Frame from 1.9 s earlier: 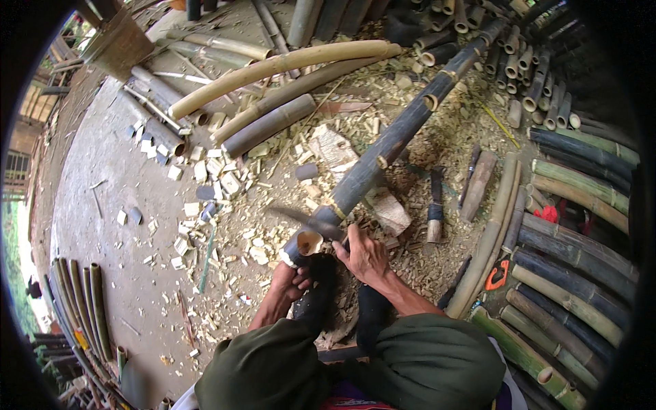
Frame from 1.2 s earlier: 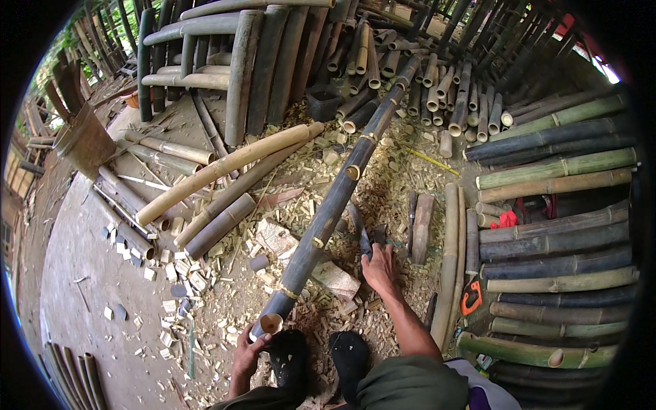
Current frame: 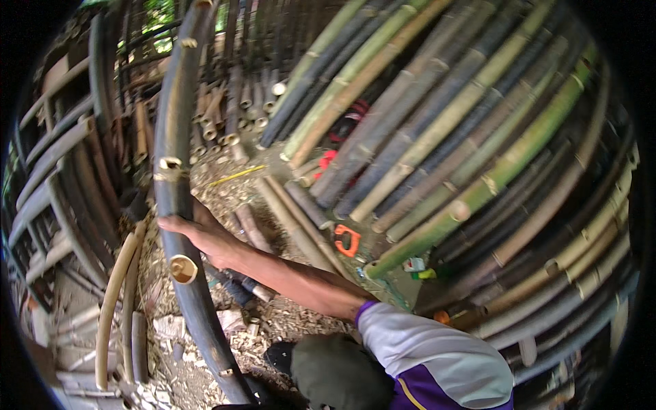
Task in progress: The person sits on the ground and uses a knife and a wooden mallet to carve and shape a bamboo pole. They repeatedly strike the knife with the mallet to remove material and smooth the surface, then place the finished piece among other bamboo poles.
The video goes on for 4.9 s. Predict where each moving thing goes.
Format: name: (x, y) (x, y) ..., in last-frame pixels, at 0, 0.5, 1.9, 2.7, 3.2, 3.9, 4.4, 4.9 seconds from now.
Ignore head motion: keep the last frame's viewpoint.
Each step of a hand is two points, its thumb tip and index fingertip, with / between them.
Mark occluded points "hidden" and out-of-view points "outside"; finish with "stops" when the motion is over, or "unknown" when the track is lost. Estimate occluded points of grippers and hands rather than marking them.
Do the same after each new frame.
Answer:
dark bamboo pole with carved holes: (172, 190) (383, 138) (502, 115) (560, 139) (546, 167) (543, 179) (537, 180) (534, 180)
left hand: (235, 365)/(235, 362) (168, 334)/(164, 321) (211, 342)/(206, 329) (205, 347)/(200, 330) (207, 342)/(203, 330) (229, 359)/(213, 335) (216, 375)/(203, 356) (202, 403)/(187, 387)
right hand: (162, 222)/(166, 204) outside (465, 127)/(492, 134) (528, 145)/(539, 146) (511, 179)/(524, 178) (515, 183)/(526, 180) (515, 181)/(527, 182) (512, 182)/(523, 185)

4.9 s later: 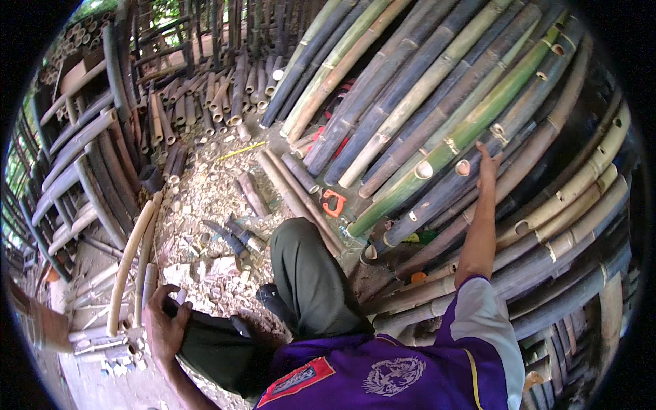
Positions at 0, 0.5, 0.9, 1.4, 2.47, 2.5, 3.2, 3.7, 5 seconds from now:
dark bamboo pole with carved holes: (495, 138) (492, 136) (422, 172) stops
chisel with wrapped wooden handle: (244, 235) (244, 235) (244, 235) (244, 235) (244, 235) (244, 235) (260, 238) (250, 230) (250, 230)
left hand: (185, 309)/(176, 295) (184, 313)/(175, 296) (194, 301)/(182, 284) (208, 372)/(216, 377) (249, 380)/(254, 385) (246, 378)/(252, 383) (189, 219)/(177, 209) (185, 209)/(172, 204) (187, 213)/(175, 208)
right hand: (477, 143)/(494, 148) (478, 140)/(495, 144) (310, 230)/(310, 230) (325, 285)/(327, 285) (309, 280)/(315, 280) (307, 279)/(313, 279) (266, 251)/(273, 241) (169, 171)/(172, 174) (152, 142)/(158, 137)

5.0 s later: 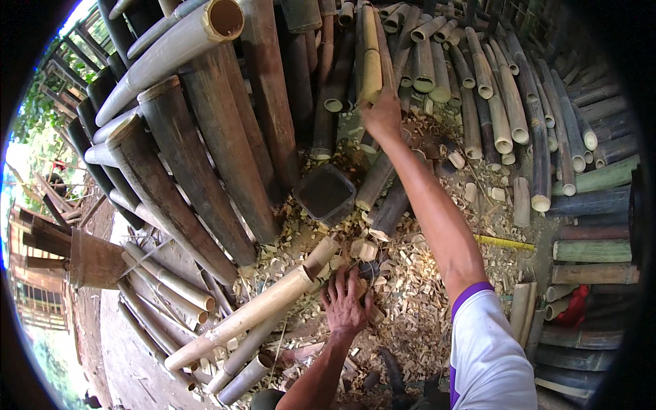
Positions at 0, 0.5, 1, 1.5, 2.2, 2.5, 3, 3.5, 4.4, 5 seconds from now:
brown striped bamboo pole: (386, 61) (386, 61) (400, 91) (465, 150) hidden hidden hidden hidden hidden hidden
right hand: (361, 102)/(378, 96) (380, 108)/(399, 105) (387, 155)/(398, 138) (439, 268)/(461, 245) outside unknown

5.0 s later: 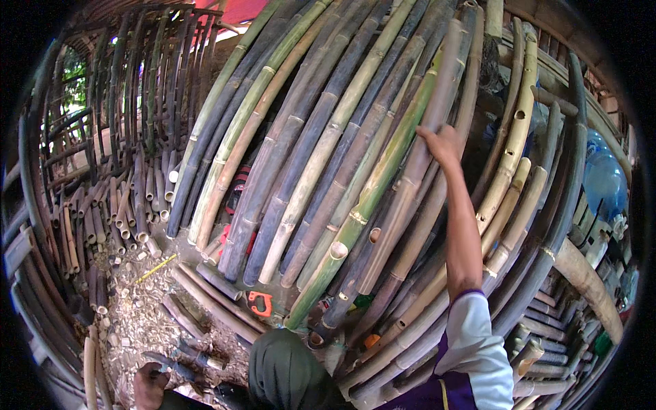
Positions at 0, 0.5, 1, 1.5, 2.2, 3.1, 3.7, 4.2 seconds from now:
curved knife with dark wrapped handle: (174, 367) (174, 367) (174, 367) (174, 367) (174, 367) (174, 367) (180, 358) (205, 332)
brown striped bamboo pole: (420, 159) (391, 144) (385, 158) (388, 155) (385, 148) (100, 342) outside outside
left hand: (164, 379)/(162, 374) (159, 379)/(155, 374) (157, 377)/(157, 371) (157, 379)/(154, 371) (154, 378)/(154, 372) (115, 370)/(88, 339) outside outside
right hand: (420, 130)/(435, 136) (396, 111)/(408, 113) (396, 110)/(410, 111) (395, 113)/(408, 111) (396, 112)/(402, 113) (90, 310)/(105, 294) (189, 367)/(193, 359) (196, 383)/(190, 366)

